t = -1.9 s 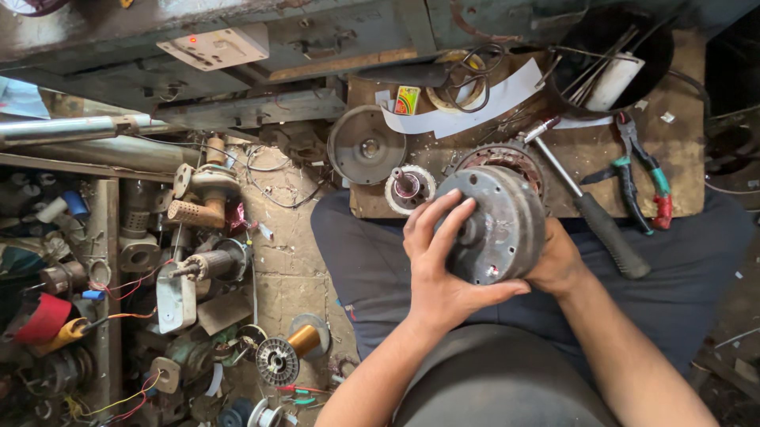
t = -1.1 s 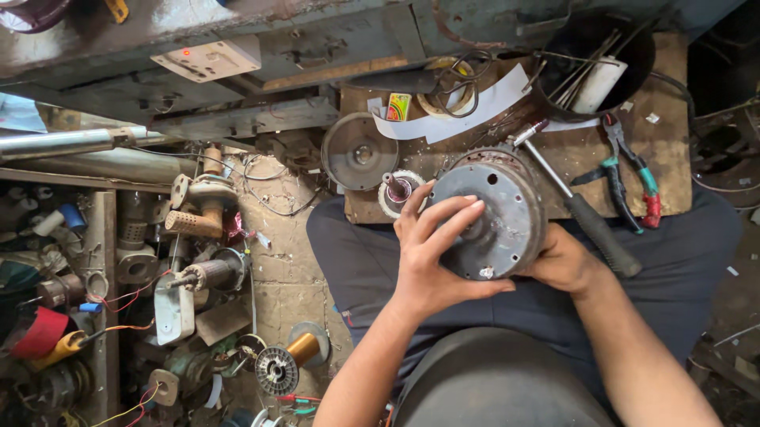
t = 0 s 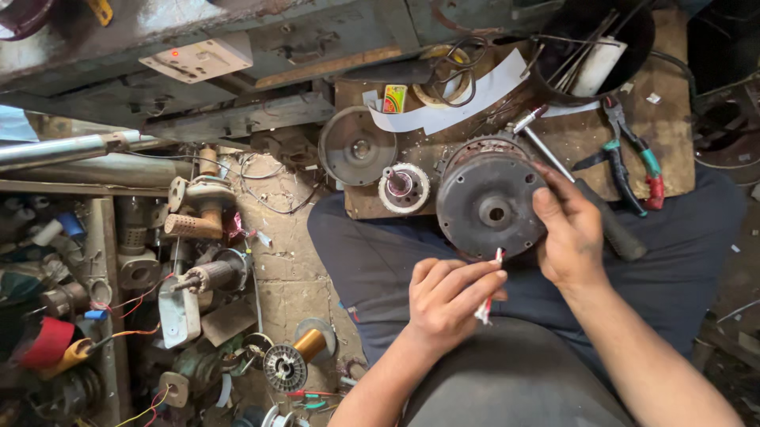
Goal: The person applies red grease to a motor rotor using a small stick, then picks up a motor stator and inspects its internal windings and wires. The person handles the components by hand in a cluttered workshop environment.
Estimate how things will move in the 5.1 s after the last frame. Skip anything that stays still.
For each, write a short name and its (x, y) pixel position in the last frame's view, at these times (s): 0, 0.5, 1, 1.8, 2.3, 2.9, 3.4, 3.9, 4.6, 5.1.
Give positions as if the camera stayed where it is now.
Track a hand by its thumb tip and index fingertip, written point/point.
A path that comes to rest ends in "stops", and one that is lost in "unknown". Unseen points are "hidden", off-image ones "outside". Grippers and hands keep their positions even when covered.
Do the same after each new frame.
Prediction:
grey round motor end cover: (493, 210) (489, 198) (490, 201) (482, 189) (482, 198) (491, 201) (492, 196) (487, 194) stops
left hand: (505, 292)/(501, 274) (440, 255)/(439, 245) (500, 273)/(480, 247) (465, 240)/(459, 234) (444, 245)/(440, 236) (467, 246)/(458, 242) (471, 269)/(460, 261) (448, 263)/(441, 253) (496, 244)/(441, 202) (493, 235)/(431, 198)
right hand: (541, 192)/(534, 168) (521, 199)/(545, 171) (493, 266)/(519, 189) (485, 245)/(468, 187) (479, 245)/(471, 200) (475, 244)/(496, 208) (479, 245)/(500, 188) (495, 250)/(481, 180) (520, 241)/(508, 148) (517, 237)/(545, 143)

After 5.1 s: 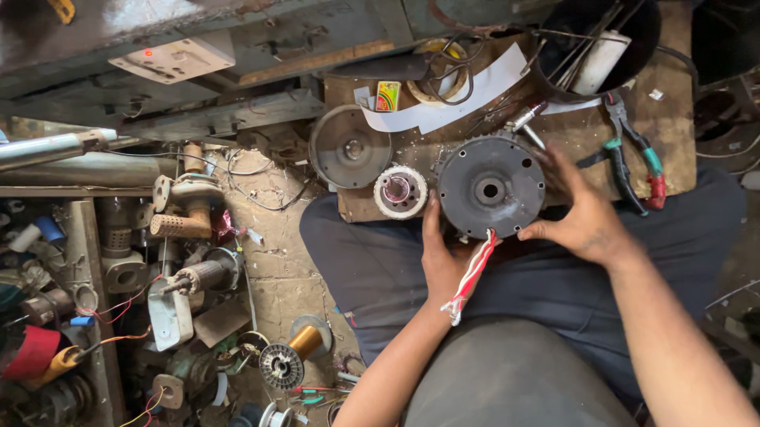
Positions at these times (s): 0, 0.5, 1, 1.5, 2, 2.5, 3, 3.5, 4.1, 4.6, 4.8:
grey round motor end cover: (490, 189) (496, 185) (552, 206) (500, 244) (520, 244) (569, 288) (570, 320) (542, 333) (558, 261) (539, 274) (528, 282)
motor stator with copper windings and lead wires: (487, 152) (497, 180) (547, 170) (572, 235) (578, 310) (635, 366) (631, 380) (602, 399) (569, 301) (587, 325) (610, 331)
left hand: (496, 236)/(432, 198) (508, 234)/(434, 187) (528, 259)/(467, 209) (513, 342)/(429, 197) (455, 300)/(540, 257) (492, 335)/(555, 242) (503, 384)/(564, 267) (483, 393)/(542, 288) (461, 235)/(553, 236) (478, 223)/(545, 218) (472, 265)/(535, 228)
right hand: (520, 238)/(549, 141) (527, 230)/(549, 157) (567, 270)/(610, 181) (549, 337)/(626, 281) (593, 365)/(672, 314) outside/(670, 291) (756, 314)/(671, 274) (637, 355)/(711, 304) (595, 334)/(694, 246) (623, 368)/(666, 288) (678, 332)/(663, 279)

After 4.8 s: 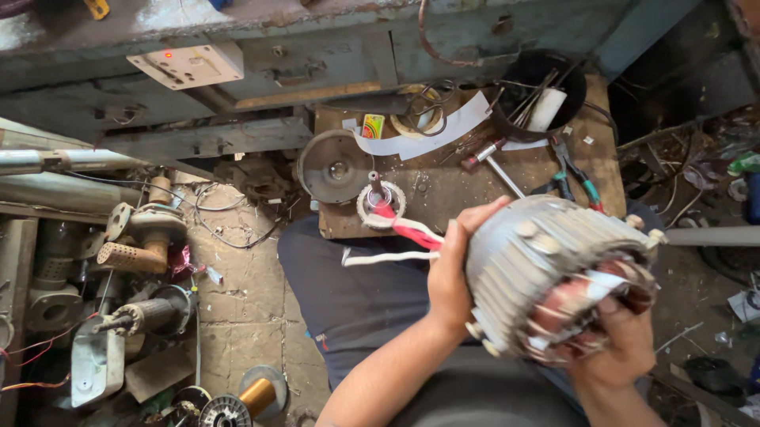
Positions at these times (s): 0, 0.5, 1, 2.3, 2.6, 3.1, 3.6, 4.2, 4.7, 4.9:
grey round motor end cover: (499, 243) (577, 310) (573, 311) (511, 216) (515, 219) (499, 217) (487, 225) (495, 221) (482, 221) (479, 222)
motor stator with copper windings and lead wires: (564, 282) (634, 309) (623, 311) (543, 265) (562, 259) (557, 277) (559, 280) (550, 273) (546, 273) (543, 276)
left hand: (455, 225)/(502, 203) (631, 388)/(585, 338) (584, 392)/(580, 328) (466, 236)/(517, 211) (473, 245)/(527, 236) (445, 249)/(506, 221) (441, 269)/(490, 202) (450, 267)/(497, 265) (426, 237)/(462, 216) (430, 229)/(451, 228)
right hand: (616, 297)/(601, 261) (604, 243)/(557, 221) (563, 287)/(527, 266) (485, 331)/(566, 249) (481, 334)/(531, 296) (519, 333)/(538, 324) (522, 342)/(554, 338) (493, 326)/(510, 311) (504, 328)/(517, 313) (503, 333)/(516, 319)

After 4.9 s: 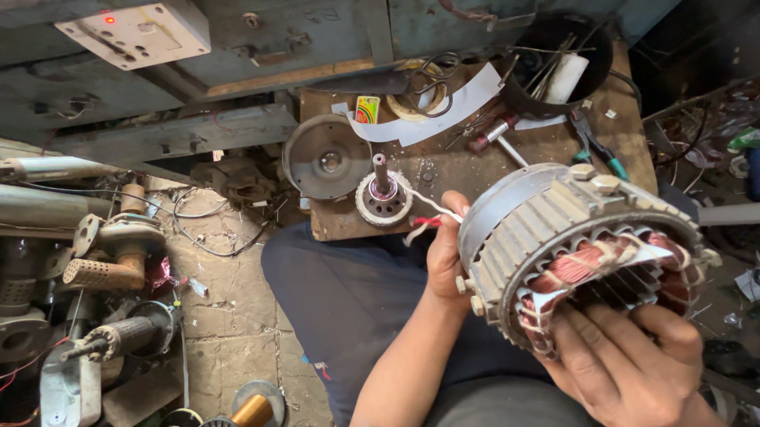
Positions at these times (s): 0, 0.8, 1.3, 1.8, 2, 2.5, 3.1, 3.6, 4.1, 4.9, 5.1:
grey round motor end cover: (501, 204) (508, 199) (509, 206) (511, 207) (510, 205) (500, 218) (483, 213) hidden hidden hidden hidden
motor stator with copper windings and lead wires: (588, 263) (585, 260) (586, 270) (588, 268) (588, 269) (575, 276) (555, 264) (513, 223) (516, 230) stops
left hand: (444, 217)/(468, 214) (459, 211)/(470, 208) (463, 214)/(486, 220) (470, 219)/(492, 225) (467, 219)/(495, 222) (442, 258)/(515, 186) (437, 250)/(521, 201) (436, 206)/(471, 194) (456, 207)/(497, 202) (466, 209)/(513, 204) (467, 211)/(515, 204)
right hand: (542, 334)/(560, 317) (543, 322)/(555, 304) (551, 338)/(553, 316) (554, 333)/(562, 313) (554, 336)/(562, 316) (547, 344)/(546, 321) (517, 327)/(531, 311) (478, 271)/(493, 250) (480, 277)/(495, 261) (478, 283)/(489, 262) (482, 283)/(490, 256)

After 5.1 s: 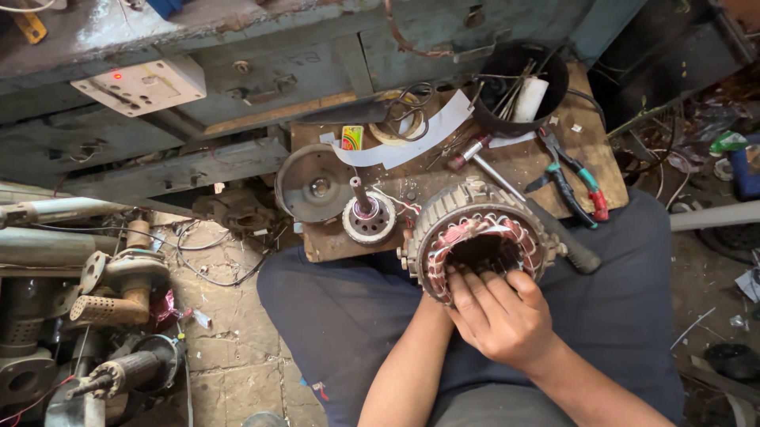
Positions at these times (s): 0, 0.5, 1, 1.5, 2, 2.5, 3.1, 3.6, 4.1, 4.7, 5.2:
grey round motor end cover: hidden hidden hidden hidden hidden hidden (509, 250) (505, 211) (480, 204) hidden hidden
motor stator with copper windings and lead wires: (480, 244) (482, 246) (481, 248) (481, 247) (480, 248) (490, 254) (545, 286) (538, 249) (506, 238) (494, 237) (530, 265)
hammer with black grip: (528, 204) (528, 204) (528, 204) (528, 204) (528, 204) (528, 204) (528, 204) (528, 204) (528, 204) (492, 185) (541, 176)
left hand: (443, 229)/(487, 221) (443, 231)/(488, 220) (443, 233)/(490, 219) (444, 236)/(492, 219) (445, 240)/(493, 220) (440, 244)/(487, 219) (462, 271)/(503, 239) (459, 236)/(494, 213) (463, 221)/(464, 202) (441, 238)/(449, 215) (461, 257)/(481, 232)
right hand: (452, 294)/(455, 268) (449, 296)/(453, 275) (451, 296)/(456, 277) (452, 296)/(455, 274) (452, 297)/(454, 276) (578, 292)/(580, 259) (597, 238)/(542, 221) (600, 202)/(559, 199) (552, 188)/(547, 222) (554, 261)/(560, 237) (583, 205)/(598, 193)

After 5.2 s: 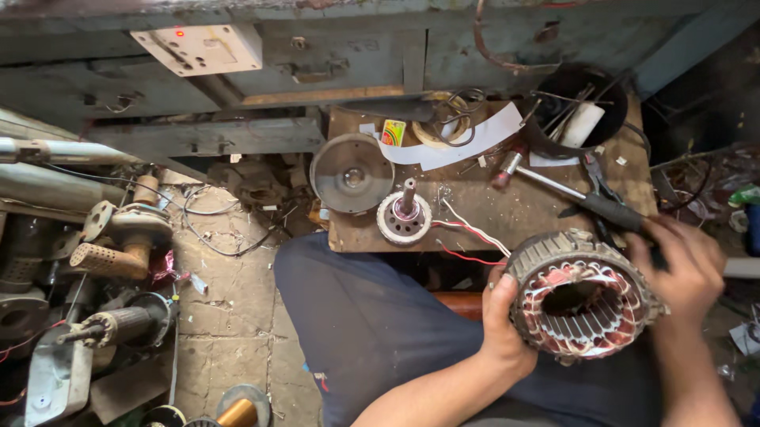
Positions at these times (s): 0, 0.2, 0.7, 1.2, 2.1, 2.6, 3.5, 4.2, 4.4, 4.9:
grey round motor end cover: hidden hidden (547, 276) (535, 284) (529, 243) (508, 222) stops
motor stator with copper windings and lead wires: (578, 299) (576, 293) (598, 292) (598, 302) (533, 249) (504, 233) (505, 222) (507, 223) (514, 216) (509, 216)
left hand: (505, 278)/(525, 253) (499, 276)/(533, 254) (522, 304)/(532, 278) (429, 275)/(456, 293) (460, 243)/(479, 228) (447, 246)/(461, 238) (471, 251)/(441, 237) (465, 253)/(448, 240) (468, 246)/(453, 233) (483, 254)/(479, 244)
right hand: (634, 240)/(652, 231) (676, 280)/(623, 257) (640, 276)/(600, 262) (628, 278)/(584, 262) (582, 189)/(548, 192) (536, 155)/(510, 171) (574, 132)/(552, 147) (633, 228)/(630, 228) (595, 223)/(597, 219) (586, 223)/(588, 218)

